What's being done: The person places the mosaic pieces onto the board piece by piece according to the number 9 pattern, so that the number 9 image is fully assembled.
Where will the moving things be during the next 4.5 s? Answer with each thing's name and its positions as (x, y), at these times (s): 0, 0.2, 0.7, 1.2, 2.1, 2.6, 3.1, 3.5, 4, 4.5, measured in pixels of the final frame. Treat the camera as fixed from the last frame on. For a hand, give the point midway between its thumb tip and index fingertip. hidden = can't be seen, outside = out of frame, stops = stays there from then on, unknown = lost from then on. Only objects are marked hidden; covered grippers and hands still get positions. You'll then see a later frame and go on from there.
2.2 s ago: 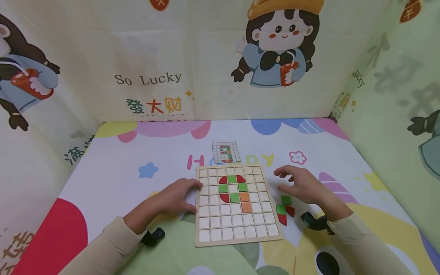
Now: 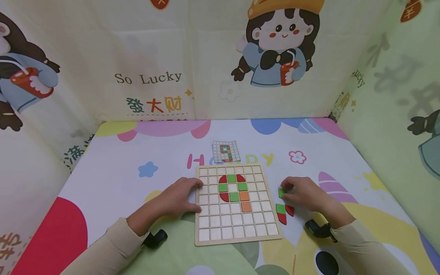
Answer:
green square tile: (281, 193) (281, 193) (280, 190) (273, 190) (258, 199) (251, 207) (248, 211) (248, 213) (247, 217) (247, 218)
right hand: (283, 196) (281, 195) (280, 193) (273, 192) (258, 201) (250, 211) (248, 214) (247, 216) (246, 220) (247, 221)

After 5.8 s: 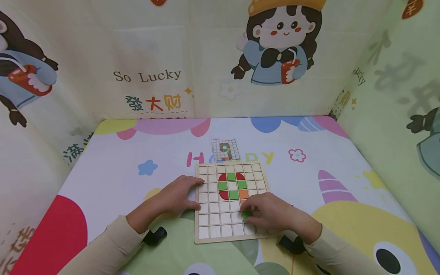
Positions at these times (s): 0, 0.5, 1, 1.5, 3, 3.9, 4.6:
red quarter-circle tile: hidden hidden hidden (287, 206) (288, 204) (286, 200) (286, 197)
right hand: (244, 219) (254, 205) (265, 202) (271, 205) (285, 205) (286, 205) (285, 200)

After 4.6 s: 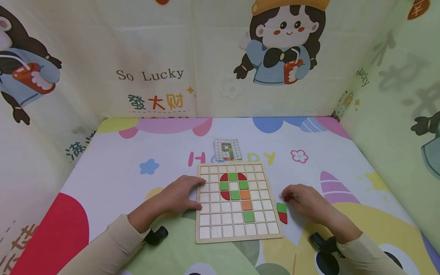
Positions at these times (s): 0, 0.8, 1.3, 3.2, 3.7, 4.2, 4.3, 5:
red quarter-circle tile: (287, 198) (288, 195) (288, 194) (270, 200) (266, 205) (261, 213) (260, 214) (258, 218)
right hand: (286, 201) (286, 198) (285, 198) (267, 204) (263, 211) (259, 218) (257, 220) (256, 223)

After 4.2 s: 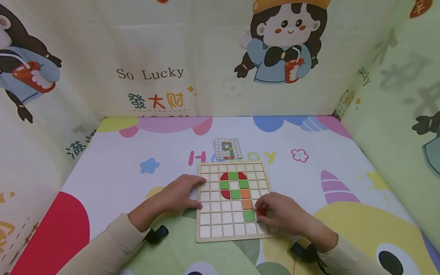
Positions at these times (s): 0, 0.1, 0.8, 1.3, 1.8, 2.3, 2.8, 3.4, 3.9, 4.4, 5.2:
red quarter-circle tile: (261, 212) (261, 214) (259, 217) (255, 221) (253, 224) (251, 226) stops
right hand: (259, 217) (258, 219) (256, 223) (253, 227) (252, 229) (249, 232) (249, 231) (249, 232) (249, 232) (254, 221) (269, 206)

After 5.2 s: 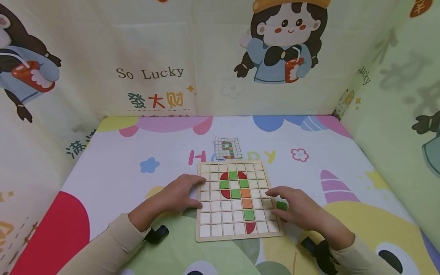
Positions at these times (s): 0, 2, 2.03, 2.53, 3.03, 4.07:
green square tile: (282, 205) (283, 200) (283, 200) (282, 198) (276, 197) (255, 201)
right hand: (269, 206) (280, 205) (280, 205) (279, 201) (273, 199) (252, 203)

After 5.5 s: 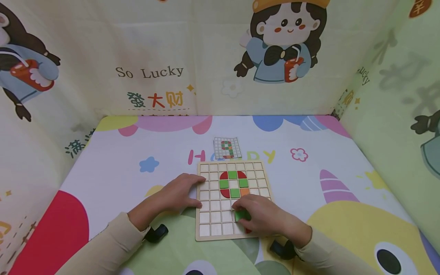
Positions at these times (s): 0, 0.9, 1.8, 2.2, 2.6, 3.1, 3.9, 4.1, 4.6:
green square tile: (241, 215) (240, 219) (239, 227) stops
right hand: (237, 218) (237, 222) (236, 231) (236, 230) (237, 229) (252, 217) (277, 211) (279, 213) (281, 213)

